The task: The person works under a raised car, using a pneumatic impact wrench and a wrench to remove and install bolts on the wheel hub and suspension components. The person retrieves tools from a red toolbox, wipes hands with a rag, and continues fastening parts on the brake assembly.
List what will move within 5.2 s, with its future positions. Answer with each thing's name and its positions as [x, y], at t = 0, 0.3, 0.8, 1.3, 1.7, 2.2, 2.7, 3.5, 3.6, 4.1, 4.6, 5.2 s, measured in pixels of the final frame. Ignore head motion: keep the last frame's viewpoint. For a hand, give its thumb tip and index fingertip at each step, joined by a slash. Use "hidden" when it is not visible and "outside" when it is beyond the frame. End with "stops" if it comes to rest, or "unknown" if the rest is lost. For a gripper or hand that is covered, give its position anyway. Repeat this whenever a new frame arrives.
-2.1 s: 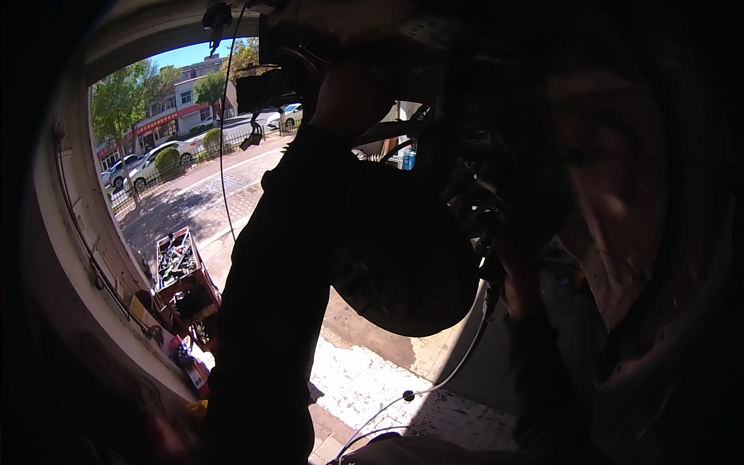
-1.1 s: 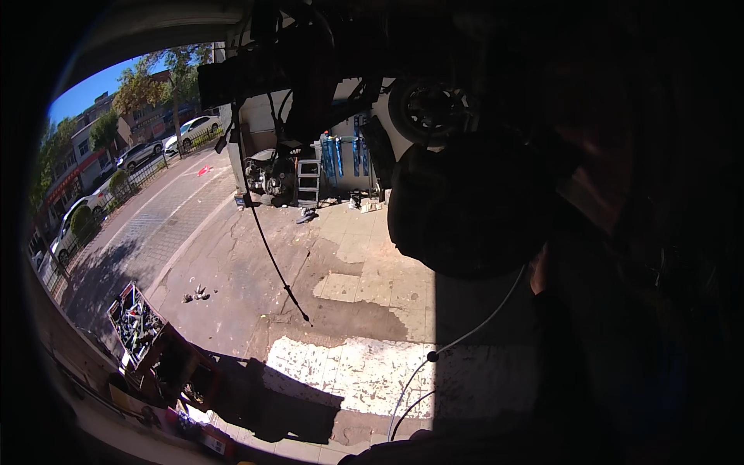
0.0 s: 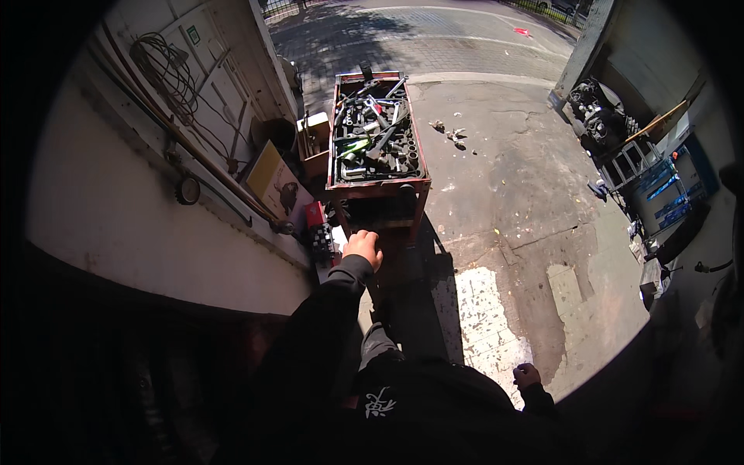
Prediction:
red tool cart: [375, 145] [379, 146] [378, 149] [369, 149] [367, 144] [366, 154] [389, 198] [406, 259] [402, 261] [373, 277] [375, 273] [361, 257]
left hand: [378, 252]/[374, 238] [372, 198]/[372, 191] [377, 205]/[373, 200] [378, 208]/[372, 205] [369, 197]/[361, 189] [319, 194]/[331, 196] [335, 246]/[345, 255] [338, 319]/[349, 321] [334, 325]/[347, 324] [322, 359]/[336, 363] [329, 361]/[335, 369] [327, 346]/[318, 342]
right hand: [513, 370]/[516, 369] [472, 402]/[476, 403] [473, 377]/[479, 376] [477, 342]/[488, 339] [433, 177]/[433, 188] [423, 168]/[414, 182] [448, 234]/[450, 252] [460, 326]/[457, 337] [458, 329]/[453, 336] [440, 344]/[438, 350] [444, 331]/[441, 337] [441, 278]/[440, 277]

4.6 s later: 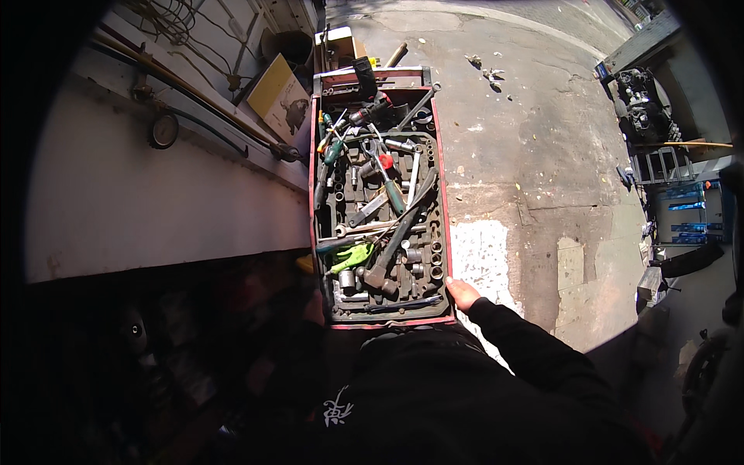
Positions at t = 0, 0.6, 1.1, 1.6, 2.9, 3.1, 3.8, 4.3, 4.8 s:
red tool cart: [379, 200] [365, 180] [365, 180] [365, 180] [365, 180] [369, 180] [373, 190] [372, 177] [372, 181]
left hand: [318, 292]/[324, 301] [313, 281]/[303, 276] [456, 199]/[455, 184] [456, 201]/[453, 189] [461, 189]/[456, 180] [461, 187]/[457, 179] [458, 176]/[444, 150] [403, 108]/[390, 122] [381, 123]/[369, 124]
right hand: [446, 278]/[441, 283] [450, 216]/[449, 214] [447, 202]/[445, 193] [415, 198]/[417, 193] [481, 124]/[475, 113] [425, 66]/[406, 52] [425, 58]/[411, 55] [425, 64]/[423, 63] [376, 68]/[372, 68]

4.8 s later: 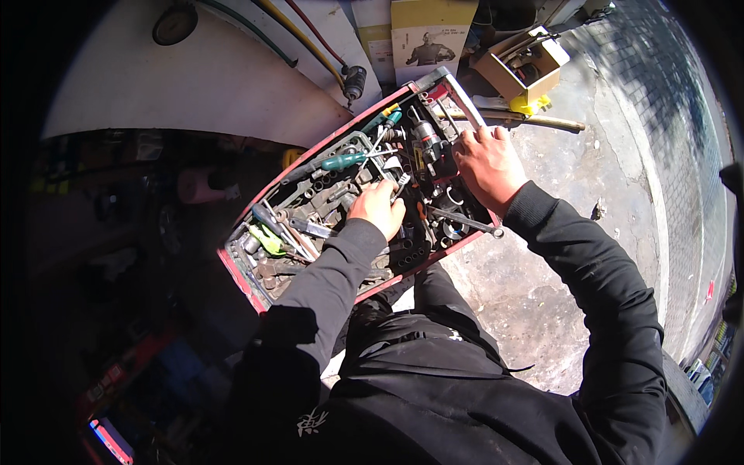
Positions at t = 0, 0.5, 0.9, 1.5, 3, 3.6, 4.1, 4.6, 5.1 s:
left hand: [397, 201]/[393, 185] [389, 207]/[385, 166] [368, 201]/[359, 168] [381, 253]/[387, 249] [386, 271]/[389, 266] [400, 231]/[395, 222] [397, 251]/[396, 242] [374, 270]/[374, 260] [367, 277]/[366, 268]
right hand: [463, 163]/[465, 154] [432, 211]/[426, 203] [449, 210]/[446, 204] [436, 257]/[426, 238] [413, 169]/[417, 169] [411, 186]/[410, 175] [508, 173]/[508, 160] [400, 159]/[414, 170] [409, 159]/[408, 150]

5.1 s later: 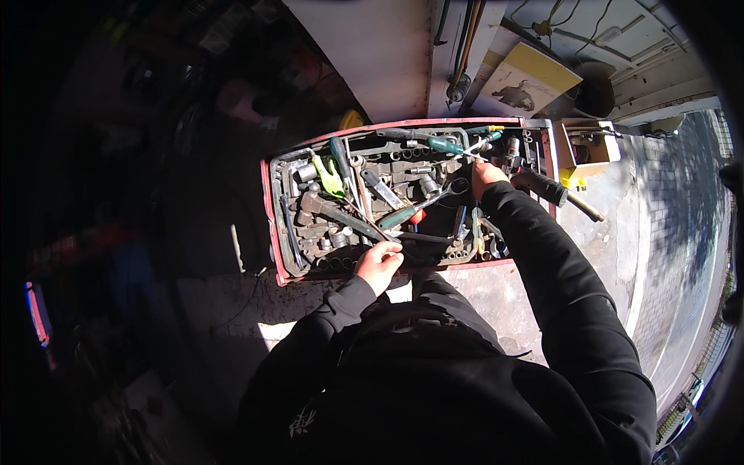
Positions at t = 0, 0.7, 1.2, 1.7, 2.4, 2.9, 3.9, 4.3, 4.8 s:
green-handled screwdriver: [453, 149] [453, 149] [453, 149] [453, 149] [453, 149] [453, 149] [453, 149] [464, 138] [510, 123]
small red cap: [417, 216] [417, 216] [417, 216] [417, 216] [417, 216] [417, 216] [427, 222] [609, 116] hidden
left hand: [399, 257]/[400, 249] [387, 265]/[385, 255] [381, 271]/[379, 262] [375, 273]/[375, 265] [377, 268]/[376, 262] [392, 239]/[393, 228] [395, 227]/[391, 209] stops
right hand: [475, 175]/[477, 167] [483, 178]/[482, 168] [491, 177]/[485, 167] [494, 176]/[486, 163] [514, 191]/[519, 193] [462, 243]/[469, 238] [427, 234]/[436, 222] [495, 148]/[498, 137] [500, 137]/[509, 121]

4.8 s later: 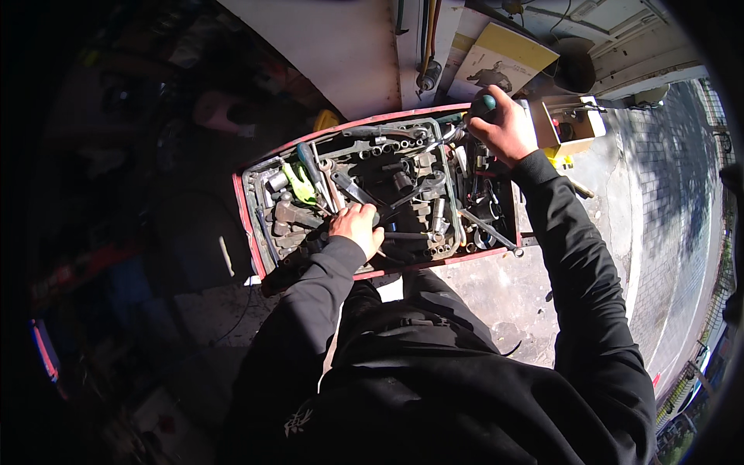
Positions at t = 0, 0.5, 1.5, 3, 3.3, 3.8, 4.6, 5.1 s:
green-handled screwdriver: [480, 108] [510, 248] [522, 262] [304, 281] [305, 278] [298, 282] [283, 288] [292, 293]
flat silver metal tool: [353, 189] [353, 189] [353, 189] [351, 176] [465, 185] [463, 204] hidden hidden
small metal socket: hidden hidden [451, 229] [274, 216] [280, 212] [266, 217] [252, 226] [256, 227]
left hand: [377, 230]/[370, 211] [420, 220]/[421, 206] [452, 236]/[444, 237] [289, 258]/[308, 264] [292, 252]/[309, 257] [281, 257]/[299, 261] [267, 269]/[285, 271] [274, 270]/[292, 272]
right hand: [472, 124]/[480, 106] [505, 254]/[515, 244] [534, 278]/[537, 269] [366, 192]/[375, 185] [459, 200]/[474, 200] [383, 249]/[387, 232] [427, 175]/[429, 164] [496, 137]/[497, 122]

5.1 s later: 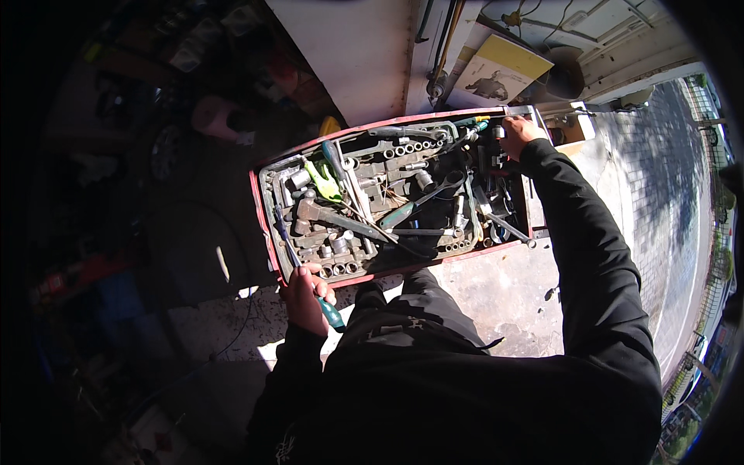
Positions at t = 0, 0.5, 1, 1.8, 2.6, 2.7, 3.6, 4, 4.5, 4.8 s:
black and red cordless drill: [502, 149] [505, 161] [511, 165] stops
green-handled screwdriver: [317, 293] [345, 276] [450, 248] [449, 263] [564, 249] [541, 243] [477, 235] [507, 254] hidden hidden
long combination wrench: [508, 228] [508, 228] [508, 228] [508, 228] [508, 228] [508, 228] [508, 228] [518, 196] [536, 202] [536, 202]
small metal socket: [280, 223] [315, 199] [431, 177] [378, 222] hidden hidden hidden hidden hidden hidden
small yellow-handled screwdriver: hidden hidden [480, 227] [480, 227] [480, 227] [480, 227] [493, 225] [498, 224] [494, 225] [492, 225]
left hand: [301, 268]/[318, 271] [332, 247]/[349, 250] [442, 226]/[455, 234] [379, 215]/[391, 227] [489, 288]/[505, 264] [471, 262]/[484, 248] [445, 257]/[448, 249] [463, 225]/[465, 215] [480, 212]/[478, 209] [491, 203]/[496, 199]
right hand: [504, 140]/[504, 127] [520, 175]/[521, 152] [451, 273]/[444, 276] [463, 280]/[475, 272] [542, 273]/[540, 265] [528, 266]/[527, 260] [484, 253]/[489, 248] [513, 274]/[515, 267] [504, 239]/[507, 241] [515, 246]/[516, 240]

